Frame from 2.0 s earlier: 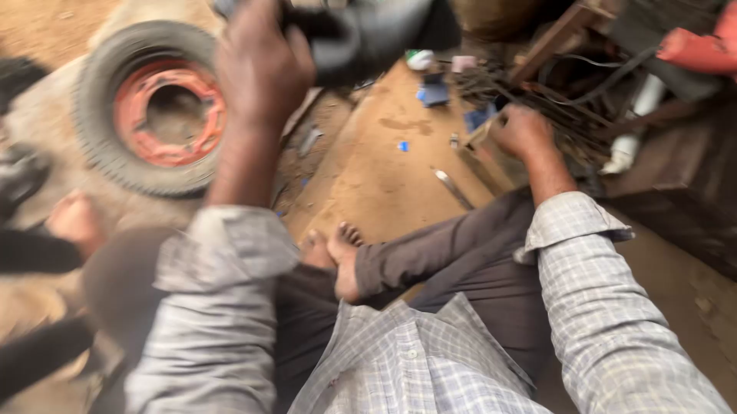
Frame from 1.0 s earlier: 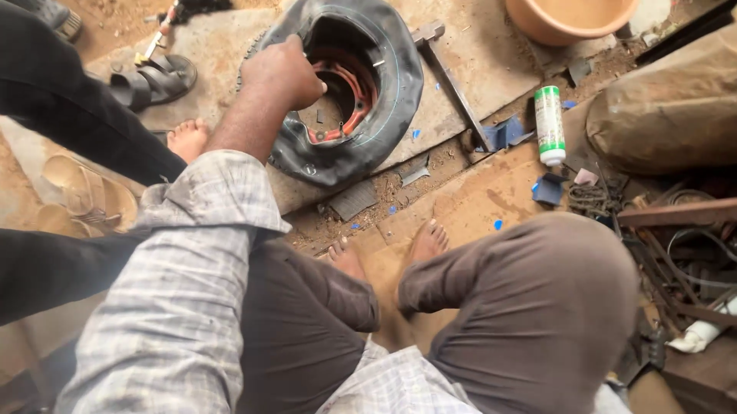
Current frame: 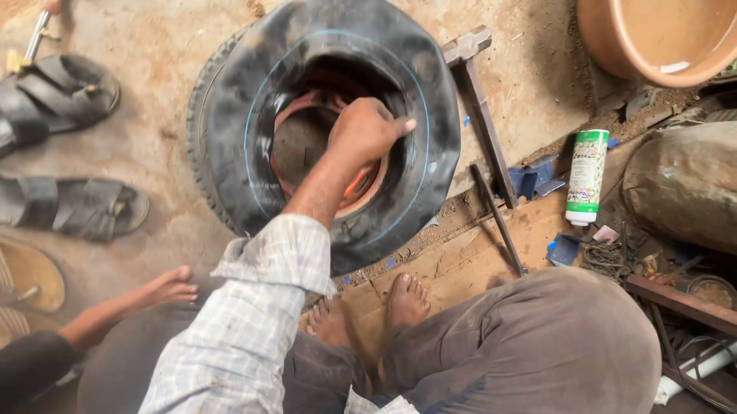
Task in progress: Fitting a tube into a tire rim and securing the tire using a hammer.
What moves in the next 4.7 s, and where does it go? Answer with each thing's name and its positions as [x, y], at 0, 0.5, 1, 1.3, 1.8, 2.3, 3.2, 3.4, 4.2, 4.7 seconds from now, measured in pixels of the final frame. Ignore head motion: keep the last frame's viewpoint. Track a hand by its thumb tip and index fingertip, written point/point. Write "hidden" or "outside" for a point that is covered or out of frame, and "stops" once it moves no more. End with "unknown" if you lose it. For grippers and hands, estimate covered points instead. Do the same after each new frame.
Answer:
black rubber inner tube: [334, 136] [345, 134] [334, 147] [279, 164] [269, 153] [293, 144] [318, 143] [326, 161] [328, 216] [319, 204]
small tire with orange rim: [317, 144] [317, 144] [317, 144] [317, 144] [317, 144] [317, 144] [317, 144] [328, 176] [317, 247] [317, 247]
metal tire lever: [499, 221] [484, 210] stops
left hand: [406, 123]/[388, 125] [121, 75]/[72, 56] [220, 167]/[188, 152] [179, 191]/[118, 149] [217, 206]/[144, 171] [145, 148]/[126, 120] [339, 225]/[325, 218] [363, 234]/[343, 231] [329, 185]/[324, 184] [218, 253]/[197, 253]
right hand: [509, 259]/[519, 239] [642, 237]/[643, 219] unknown

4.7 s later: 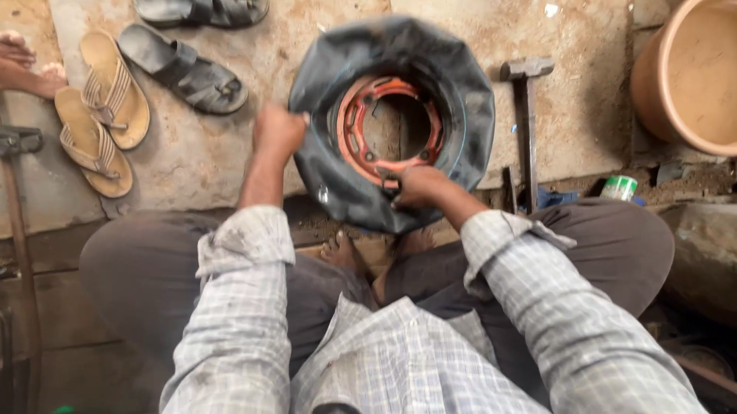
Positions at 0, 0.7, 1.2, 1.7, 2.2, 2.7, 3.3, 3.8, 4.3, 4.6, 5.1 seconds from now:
black rubber inner tube: [391, 124] [414, 87] [409, 89] [394, 107] [392, 108] [383, 106] [393, 102] [388, 96] [437, 118] [438, 119] [426, 139]
small tire with orange rim: [389, 129] [389, 129] [399, 143] [388, 168] [390, 169] [389, 161] [389, 154] [391, 152] [397, 153] stops
left hand: [308, 121]/[290, 119] [370, 215]/[376, 185] [377, 210]/[383, 196] [392, 247]/[384, 221] [380, 261]/[373, 231] [384, 262]/[377, 228] [382, 243]/[382, 223] [382, 220]/[378, 216] [343, 152]/[293, 113] [335, 155]/[290, 117] [337, 160]/[291, 118]
right hand: [395, 212]/[385, 181] [408, 160]/[416, 148] [415, 158]/[427, 149] [406, 187]/[414, 179] [391, 188]/[401, 185] [392, 202]/[401, 195] [393, 211]/[399, 207] [374, 113]/[376, 105] [416, 120]/[456, 108] [372, 140]/[385, 150] [342, 179]/[335, 190]

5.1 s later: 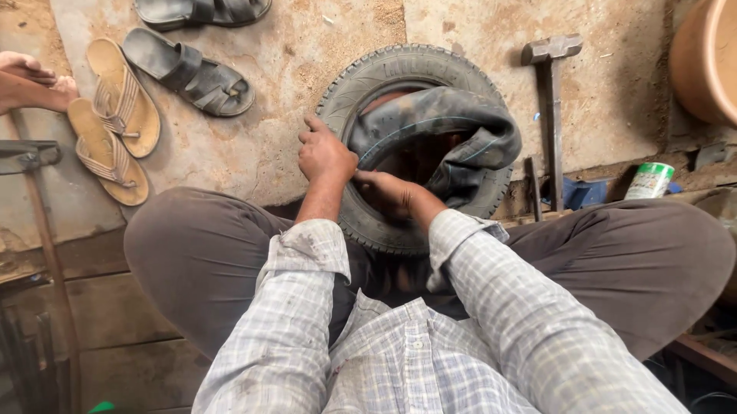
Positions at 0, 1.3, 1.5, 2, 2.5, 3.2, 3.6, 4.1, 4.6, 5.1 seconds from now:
black rubber inner tube: [438, 136] [378, 126] [381, 131] [394, 143] [391, 138] [394, 122] [399, 121] [400, 114] [478, 92] [480, 130]
small tire with orange rim: [412, 149] [392, 158] [393, 163] [387, 157] [388, 153] [396, 153] [397, 150] [400, 146] [411, 110] [429, 94]
left hand: [348, 161]/[299, 121] [427, 168]/[410, 169] [429, 171]/[411, 175] [454, 187]/[449, 178] [470, 193]/[442, 173] [392, 242]/[383, 213] [390, 252]/[385, 218] [385, 225]/[387, 209] [367, 137]/[366, 128] [374, 114]/[310, 75]
right hand: [353, 179]/[346, 191] [442, 149]/[493, 93] [449, 151]/[494, 94] [457, 141]/[494, 89] [464, 139]/[492, 90] [403, 179]/[402, 174] [420, 226]/[403, 207] [370, 181]/[382, 180] [370, 107]/[370, 113] [427, 48]/[416, 46]

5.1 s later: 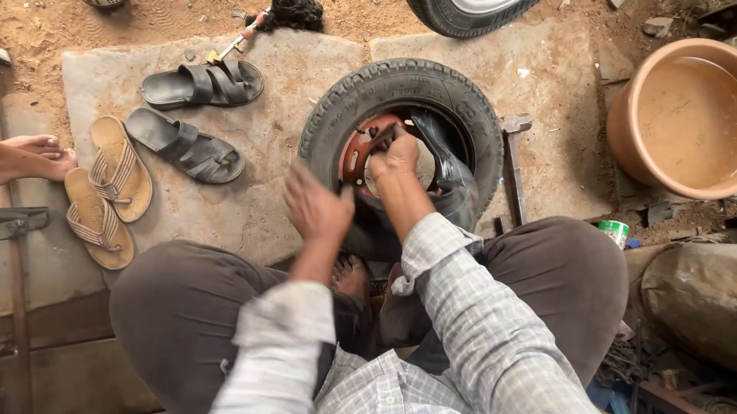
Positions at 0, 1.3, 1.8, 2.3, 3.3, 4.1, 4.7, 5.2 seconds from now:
black rubber inner tube: [449, 190] [376, 198] [363, 195] [367, 230] [377, 229] [414, 224] [414, 223] [414, 207]
small tire with orange rim: [401, 159] [375, 166] [368, 193] [373, 226] [376, 214] [386, 205] [381, 204] [374, 208]
left hand: [349, 178]/[290, 146] [345, 218]/[340, 214] [375, 267]/[376, 241] [398, 325]/[383, 279] [397, 314]/[384, 274] [394, 284]/[391, 281] [385, 292]/[383, 281] [392, 286]/[387, 278]
right hand: [397, 121]/[388, 119] [405, 223]/[408, 200] [403, 202]/[412, 177] [414, 225]/[419, 205] [377, 241]/[369, 213] [329, 229]/[333, 256] [315, 204]/[316, 215] [370, 246]/[395, 259]

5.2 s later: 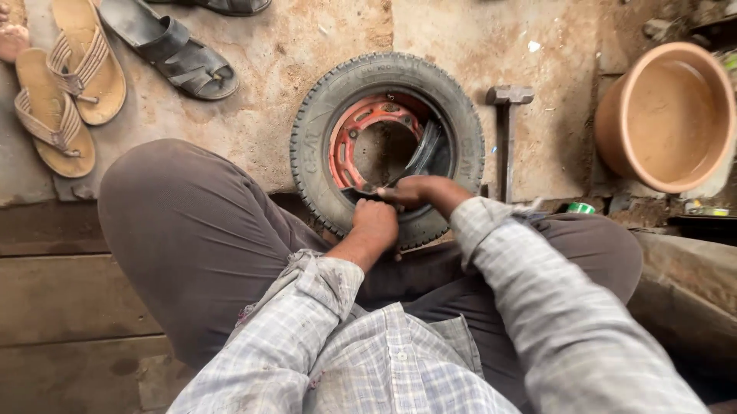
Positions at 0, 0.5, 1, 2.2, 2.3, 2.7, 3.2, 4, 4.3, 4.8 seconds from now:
black rubber inner tube: [428, 155] [420, 182] [409, 196] [429, 188] [427, 190] [429, 189] [426, 194] [415, 197] stops
small tire with orange rim: [387, 151] [392, 153] [393, 155] [393, 155] [390, 152] [389, 147] [388, 147] [411, 140] [413, 145] [417, 146]
left hand: [392, 230]/[387, 222] [394, 239]/[389, 224] [389, 242]/[385, 223] [421, 155]/[434, 130] [420, 157]/[435, 128] [427, 161]/[446, 133] [437, 158]/[438, 148] [384, 110]/[362, 50] [376, 109]/[364, 48] [408, 102]/[406, 39]
right hand: [378, 187]/[397, 205] [409, 213]/[427, 189] [404, 213]/[427, 188] [446, 170]/[502, 138] [446, 168]/[504, 136] [445, 165]/[497, 136] [446, 166]/[500, 133] [416, 133]/[431, 100] [407, 122]/[426, 88] [406, 127]/[419, 92]

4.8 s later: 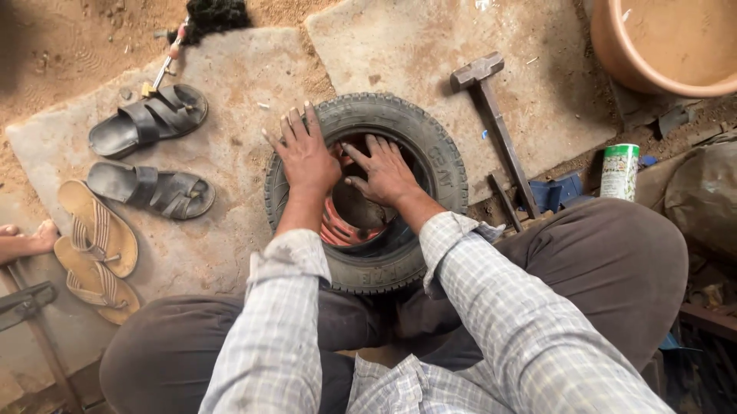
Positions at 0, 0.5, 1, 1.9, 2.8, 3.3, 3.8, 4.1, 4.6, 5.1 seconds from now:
left hand: [339, 154]/[301, 104] [322, 137]/[305, 98] [316, 131]/[308, 96] [326, 130]/[323, 90] [322, 127]/[315, 90] [314, 121]/[309, 89] stops
right hand: [347, 180]/[344, 140] [332, 176]/[339, 138] [341, 157]/[347, 146] [346, 176]/[347, 140] [334, 167]/[349, 144] stops

